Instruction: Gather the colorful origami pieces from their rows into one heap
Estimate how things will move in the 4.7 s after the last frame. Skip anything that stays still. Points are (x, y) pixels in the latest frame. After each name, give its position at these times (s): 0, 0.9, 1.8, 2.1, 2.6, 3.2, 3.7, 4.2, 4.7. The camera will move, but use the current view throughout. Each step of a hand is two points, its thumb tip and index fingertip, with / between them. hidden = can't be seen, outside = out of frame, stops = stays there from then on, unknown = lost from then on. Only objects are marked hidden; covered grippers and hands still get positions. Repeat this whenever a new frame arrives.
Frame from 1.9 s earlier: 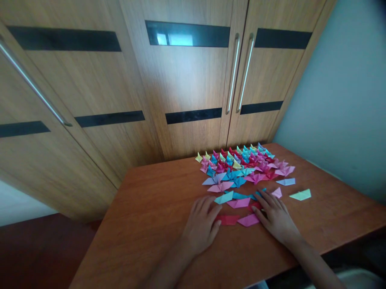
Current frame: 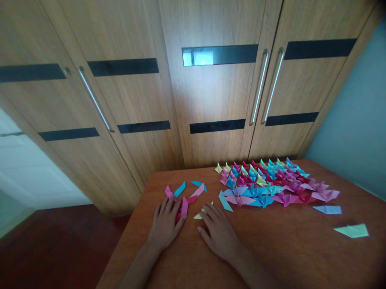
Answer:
flat light teal origami: (225, 201) (215, 199) stops
flat pale pink origami: (197, 192) (205, 201) (191, 196) stops
flat yellow origami: (201, 214) (209, 214) (205, 210) (201, 210) stops
flat lavender origami: (328, 210) (328, 210) (321, 210) (289, 233) (220, 222) (226, 229) (188, 184) (184, 185) (184, 185)
flat pale green origami: (352, 231) (352, 231) (338, 229) (295, 245) (218, 235) (231, 237) (228, 236) (203, 198) (199, 190)
left hand: (183, 216)/(181, 200) (205, 211)/(207, 200) (207, 214)/(208, 201) (208, 217)/(210, 206) (221, 241)/(225, 227) (220, 240)/(231, 230) (187, 190)/(189, 180) (180, 202)/(184, 194) (182, 205)/(186, 197)
right hand: (201, 230)/(198, 215) (219, 237)/(213, 214) (326, 225)/(326, 213) (300, 255)/(293, 234) (227, 242)/(218, 224) (244, 241)/(239, 243) (241, 240)/(236, 240) (215, 206)/(213, 200) (214, 220)/(209, 213)

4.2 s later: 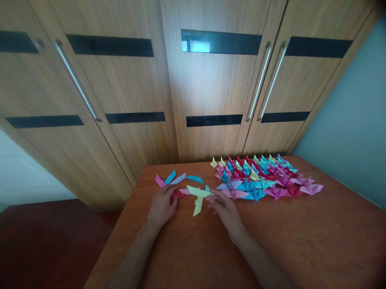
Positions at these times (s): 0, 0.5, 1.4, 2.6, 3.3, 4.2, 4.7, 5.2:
flat pale green origami: (198, 192) (195, 183) stops
lavender paper crane: (229, 185) (229, 185) (229, 185) (237, 184) (217, 186) (150, 181) stops
pale pink paper crane: (234, 194) (234, 194) (234, 194) (241, 191) (221, 199) (195, 185) (183, 179) (190, 167)
blue paper cranes: (252, 190) (252, 190) (252, 190) (248, 192) (234, 191) (165, 176) (169, 176) (169, 176)
left hand: (175, 196)/(179, 188) (177, 199)/(181, 191) (216, 207)/(216, 188) (235, 191)/(234, 172) (218, 185)/(222, 183) (147, 185)/(147, 179) (154, 183)/(155, 175) (182, 195)/(188, 192)
right hand: (211, 200)/(209, 194) (210, 213)/(204, 206) (258, 192)/(261, 185) (251, 186)/(249, 180) (244, 188)/(240, 186) (168, 167)/(166, 168) (190, 176)/(192, 173) (196, 173)/(193, 168)

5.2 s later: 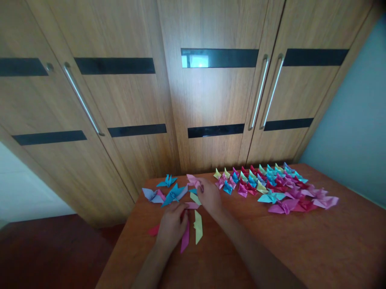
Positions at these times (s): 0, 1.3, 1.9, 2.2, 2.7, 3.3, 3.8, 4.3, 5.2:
pale pink paper crane: (194, 181) (184, 182) (184, 182) (184, 182) (184, 182) (184, 182) (184, 182) hidden hidden
light teal paper crane: (271, 197) (271, 197) (271, 197) (265, 199) (265, 208) (247, 204) (200, 188) (181, 198) (181, 198)
red and pink paper cranes: (305, 202) (305, 202) (290, 204) (290, 204) (290, 219) (262, 215) (212, 192) (186, 187) (189, 186)
magenta paper crane: (284, 206) (284, 206) (284, 206) (284, 206) (278, 221) (260, 234) (251, 245) (249, 240) (244, 233)
left hand: (185, 213)/(192, 209) (209, 224)/(215, 214) (274, 230)/(268, 201) (285, 224)/(279, 201) (273, 225)/(278, 221) (251, 219)/(258, 214) (203, 205)/(208, 193) (160, 213)/(163, 204) (202, 233)/(205, 223)

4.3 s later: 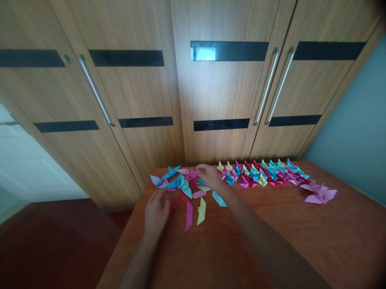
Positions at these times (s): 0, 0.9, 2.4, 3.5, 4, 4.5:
magenta paper crane: (247, 223) (243, 217) (163, 196) stops
light pink paper cranes: (320, 193) (320, 193) hidden (218, 183) (167, 186) (167, 186)
left hand: (167, 197)/(170, 190) (204, 215)/(207, 207) (191, 207)/(195, 200) (196, 212)/(200, 203) (196, 212)/(201, 206) (225, 172)/(219, 162)
right hand: (197, 171)/(197, 167) (248, 218)/(241, 218) unknown

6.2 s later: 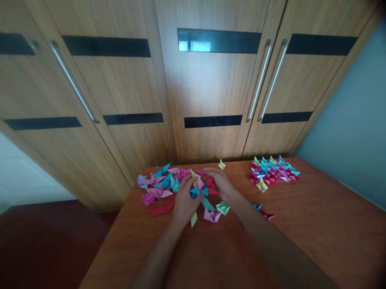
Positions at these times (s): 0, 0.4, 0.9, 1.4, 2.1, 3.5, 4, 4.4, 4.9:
bunch of colorful paper boats: (200, 185) (186, 193) (186, 193) (186, 193) (186, 193) hidden hidden hidden hidden
yellow paper boat: (221, 165) (221, 165) (221, 165) (221, 165) (221, 165) (221, 165) (207, 164) (167, 189) (167, 189)
red, blue and magenta paper boats: (261, 214) (261, 214) (261, 214) (261, 214) (244, 208) (173, 201) stops
left hand: (198, 191)/(199, 179) (167, 212)/(166, 197) (187, 228)/(187, 206) (241, 236)/(240, 199) (233, 212)/(241, 201) (165, 209)/(170, 200) (167, 211)/(173, 204) (169, 213)/(175, 207) (210, 215)/(216, 198)
right hand: (207, 173)/(204, 171) (198, 174)/(196, 175) (266, 191)/(262, 184) (263, 235)/(258, 201) (243, 216)/(239, 200) (225, 175)/(221, 170) (213, 172)/(208, 168) (188, 183)/(182, 181) (274, 173)/(272, 169)

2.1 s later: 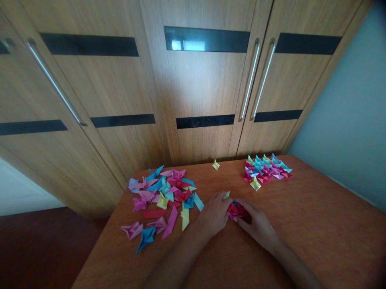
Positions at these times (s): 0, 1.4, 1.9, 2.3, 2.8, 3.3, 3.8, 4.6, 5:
yellow paper boat: (216, 165) (216, 165) (202, 165) (160, 192) stops
red, blue and magenta paper boats: (235, 210) (165, 205) stops
bunch of mixed paper boats: (258, 174) (258, 174) (258, 174) (258, 174) (258, 174) (255, 174) (255, 189) (252, 192) (227, 191)
left hand: (227, 213)/(235, 202) (157, 214)/(163, 205) (160, 216)/(165, 209) (161, 218)/(168, 211) (203, 218)/(209, 200) (265, 206)/(257, 177) (255, 208)/(247, 176) (253, 204)/(253, 184) (229, 197)/(229, 182)
right hand: (238, 217)/(234, 200) (220, 175)/(215, 170) (207, 173)/(202, 169) (181, 186)/(174, 184) (268, 172)/(266, 167) (254, 170)/(254, 167) (257, 184)/(251, 173) (254, 201)/(247, 178) (232, 193)/(230, 178)

